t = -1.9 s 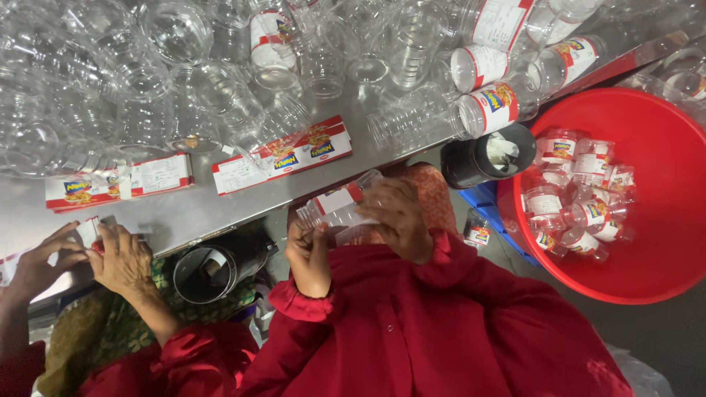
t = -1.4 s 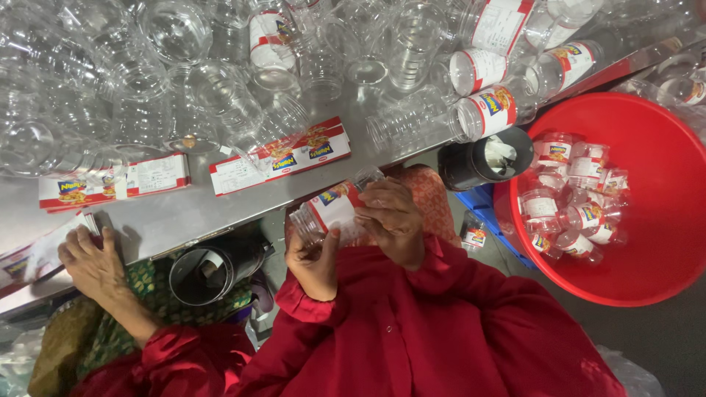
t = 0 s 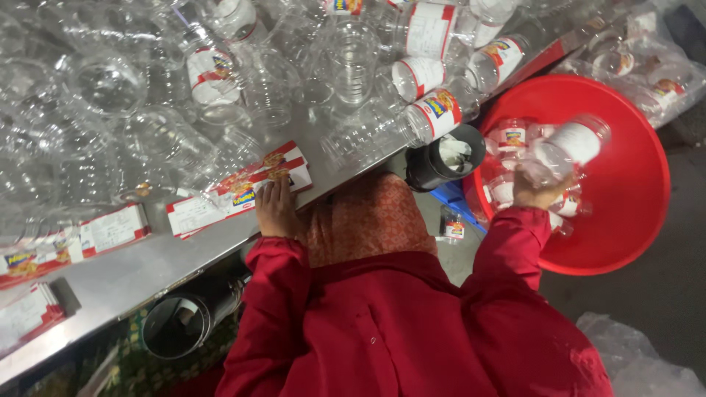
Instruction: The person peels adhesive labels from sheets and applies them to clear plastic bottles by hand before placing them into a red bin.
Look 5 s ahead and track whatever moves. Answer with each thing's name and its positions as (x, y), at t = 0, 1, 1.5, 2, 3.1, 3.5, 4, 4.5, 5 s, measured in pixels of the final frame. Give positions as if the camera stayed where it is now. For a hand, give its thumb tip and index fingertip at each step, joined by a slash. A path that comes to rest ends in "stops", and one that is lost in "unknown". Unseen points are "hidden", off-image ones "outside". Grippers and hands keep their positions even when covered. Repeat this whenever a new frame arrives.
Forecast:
red and white label: (240, 190) (250, 203) (294, 242) (312, 250) (268, 256) (307, 232) (306, 230) (305, 234) (313, 237)
white backing paper strip: hidden hidden hidden hidden hidden hidden hidden (345, 222) (335, 252)
left hand: (295, 195)/(284, 176) (254, 215)/(254, 222) (299, 245)/(295, 243) (315, 257)/(315, 246) (217, 271)/(200, 245) (312, 261)/(289, 223) (314, 263)/(294, 230) (309, 261)/(285, 231) (319, 261)/(310, 233)
right hand: (589, 162)/(565, 141) (294, 213)/(283, 185) (318, 209)/(303, 195) (308, 259)/(303, 244) (325, 249)/(318, 221) (320, 260)/(322, 250) (322, 251)/(321, 247) (354, 209)/(352, 220) (337, 258)/(331, 252)

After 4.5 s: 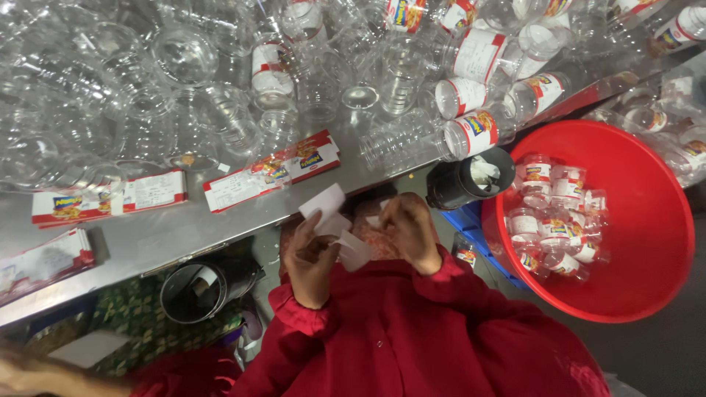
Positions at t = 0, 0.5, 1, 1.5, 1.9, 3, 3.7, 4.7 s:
clear plastic jar: (402, 144) (402, 144) (402, 144) (402, 144) (402, 144) (402, 144) (309, 267) (320, 281)
red and white label: (334, 224) (343, 227) (340, 216) (346, 212) (365, 229) (440, 227) (408, 192) (362, 276)
white backing paper strip: (376, 218) (362, 245) (366, 238) (481, 169) hidden hidden hidden hidden
left hand: (337, 249)/(319, 215) (347, 250)/(345, 221) (342, 249)/(329, 215) (329, 236)/(325, 200) (330, 238)/(342, 207) (361, 155)/(368, 152) (307, 222)/(305, 217) (322, 276)/(310, 236)
right hand: (387, 207)/(383, 217) (363, 251)/(358, 244) (387, 222)/(379, 226) (497, 170)/(494, 163) (434, 204)/(427, 207) (441, 197)/(437, 208) (410, 174)/(408, 181) (363, 255)/(365, 255)

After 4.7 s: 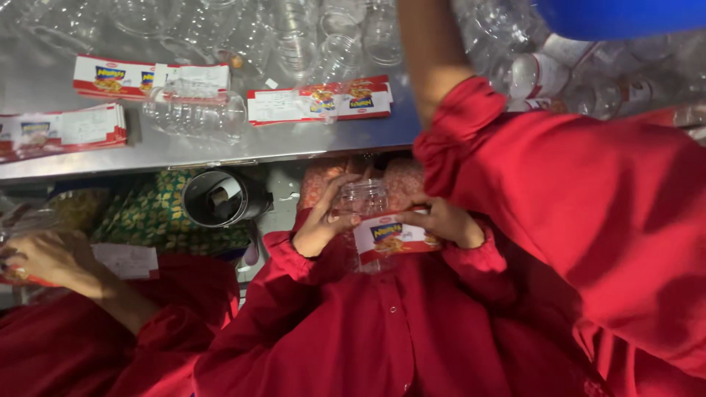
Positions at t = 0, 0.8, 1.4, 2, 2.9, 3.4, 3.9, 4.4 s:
clear plastic jar: (368, 224) (368, 228) (379, 216) (360, 173) (355, 119) (361, 141) (352, 144) (342, 153)
red and white label: (395, 235) (378, 226) (375, 209) (351, 151) (356, 160) (356, 143) (347, 145) (332, 153)
left hand: (358, 222)/(355, 179) (356, 226)/(357, 184) (353, 204)/(354, 173) (321, 123)/(313, 149) (312, 108)/(316, 120) (327, 149)/(326, 160) (339, 165)/(323, 185) (313, 170)/(303, 168)
right hand: (400, 215)/(401, 216) (387, 211)/(389, 202) (394, 195)/(398, 191) (379, 205)/(377, 161) (381, 174)/(374, 166) (382, 158)/(379, 151) (369, 156)/(395, 129) (512, 153)/(515, 143)

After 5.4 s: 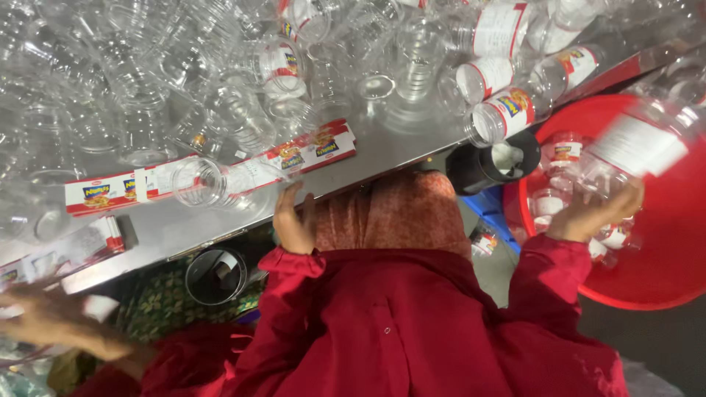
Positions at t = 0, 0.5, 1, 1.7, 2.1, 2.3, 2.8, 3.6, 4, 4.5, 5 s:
red and white label: hidden (282, 161) (282, 162) (358, 176) (346, 222) (354, 221) (345, 226) (281, 218) (334, 216) (321, 211) (331, 211)
left hand: (309, 196)/(300, 181) (325, 162)/(323, 155) (323, 156)/(319, 158) (323, 190)/(329, 177) (335, 225)/(329, 231) (344, 229)/(342, 224) (342, 231)/(342, 223) (263, 225)/(230, 209) (337, 240)/(321, 199) (333, 233)/(312, 200) (342, 235)/(322, 200)
right hand: (622, 188)/(641, 179) (577, 158)/(565, 156) (412, 163)/(412, 159) (336, 172)/(331, 159) (374, 179)/(362, 168) (349, 214)/(342, 197) (341, 232)/(335, 215) (346, 239)/(336, 221) (349, 240)/(351, 212) (343, 225)/(337, 219) (357, 211)/(355, 216)

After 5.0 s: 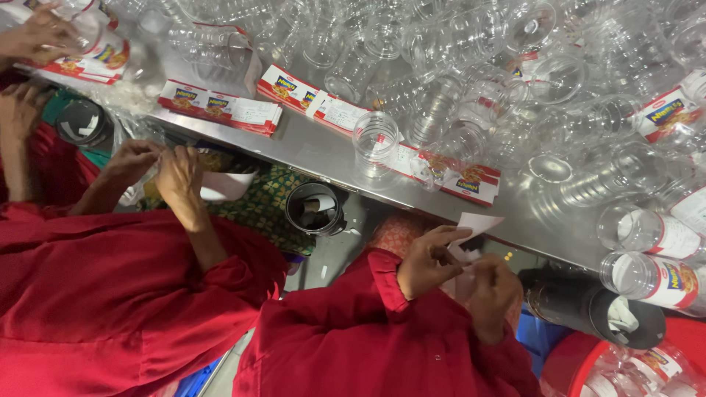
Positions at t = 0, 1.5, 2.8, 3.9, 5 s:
clear plastic jar: (375, 143) (375, 143) (427, 264) (437, 294) (455, 263)
red and white label: (466, 245) (451, 250) (526, 305) (455, 301) (453, 241)
left hand: (459, 270)/(469, 231) (417, 243)/(443, 220) (435, 254)/(425, 212) (434, 287)/(450, 251) (415, 233)/(427, 240)
right hand: (481, 262)/(476, 264) (685, 338)/(690, 334) (542, 291)/(540, 295) (467, 288)/(477, 289) (483, 279)/(514, 253)

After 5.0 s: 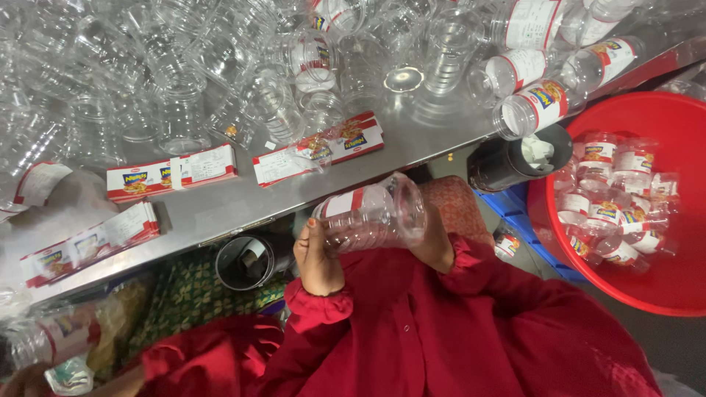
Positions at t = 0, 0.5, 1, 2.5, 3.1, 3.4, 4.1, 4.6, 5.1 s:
clear plastic jar: (370, 216) (336, 194) (335, 212) (339, 208) (337, 209) (363, 201) (638, 198) hidden hidden
red and white label: (345, 205) (345, 215) (312, 202) (339, 211) (338, 210) (358, 203) (638, 194) hidden hidden
left hand: (312, 223)/(327, 220) (282, 220)/(296, 212) (280, 233)/(294, 235) (315, 237)/(318, 243) (334, 230)/(324, 248) (331, 224)/(326, 224) (343, 180)/(334, 167) (342, 182)/(322, 159) (338, 183)/(321, 158)
right hand: (391, 216)/(397, 177) (376, 238)/(373, 228) (391, 210)/(386, 181) (365, 219)/(361, 210) (364, 214)/(377, 187) (399, 192)/(396, 150) (650, 195)/(635, 180) (404, 158)/(403, 141) (344, 165)/(334, 135)

